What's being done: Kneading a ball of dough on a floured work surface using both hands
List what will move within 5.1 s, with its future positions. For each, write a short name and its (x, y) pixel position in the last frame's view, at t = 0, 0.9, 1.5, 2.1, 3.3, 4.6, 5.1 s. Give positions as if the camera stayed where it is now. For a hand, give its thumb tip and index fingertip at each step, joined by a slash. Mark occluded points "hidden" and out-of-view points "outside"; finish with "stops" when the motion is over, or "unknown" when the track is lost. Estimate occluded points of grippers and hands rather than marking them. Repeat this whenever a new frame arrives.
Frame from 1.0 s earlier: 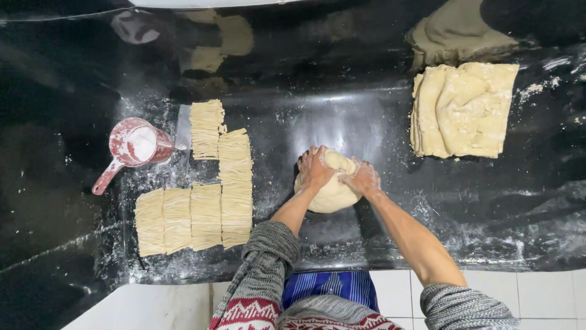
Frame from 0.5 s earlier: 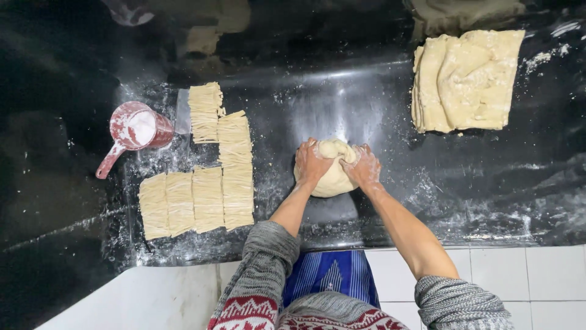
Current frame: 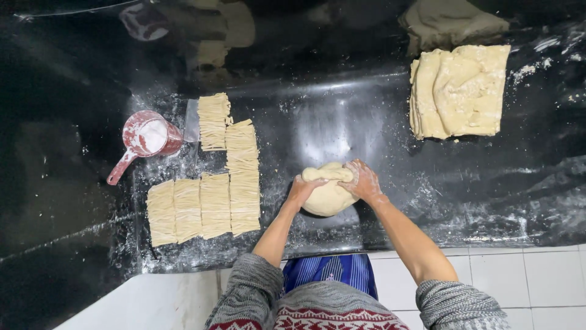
ball of pale dough: (328, 190) (325, 170) (329, 192) (330, 170) (330, 163) (330, 143) (333, 138)
left hand: (330, 182)/(319, 176) (317, 144)/(304, 148) (328, 178)/(316, 177) (333, 193)/(324, 177) (337, 165)/(312, 157) (337, 128)/(321, 120) (331, 111)/(318, 115)
right hand: (339, 184)/(348, 169) (335, 153)/(347, 148) (339, 187)/(349, 175) (352, 180)/(356, 169) (349, 172)/(360, 147) (332, 158)/(344, 119) (338, 136)/(350, 122)

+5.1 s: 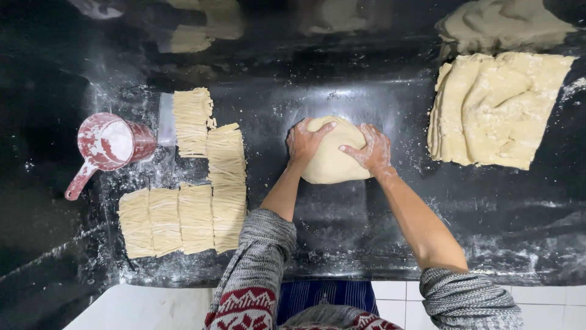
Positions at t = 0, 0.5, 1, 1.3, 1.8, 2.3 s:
ball of pale dough: (334, 151) (333, 173) (329, 189) (327, 178) (329, 162) (330, 150)
left hand: (336, 123)/(319, 122) (323, 156)/(312, 158) (311, 186)/(305, 192) (302, 172)/(300, 183) (329, 210)/(306, 180) (338, 183)/(328, 139)
right hand: (341, 149)/(356, 131) (338, 167)/(350, 145) (322, 177)/(325, 166) (314, 150)/(321, 145) (323, 112)/(327, 115) (332, 97)/(336, 105)

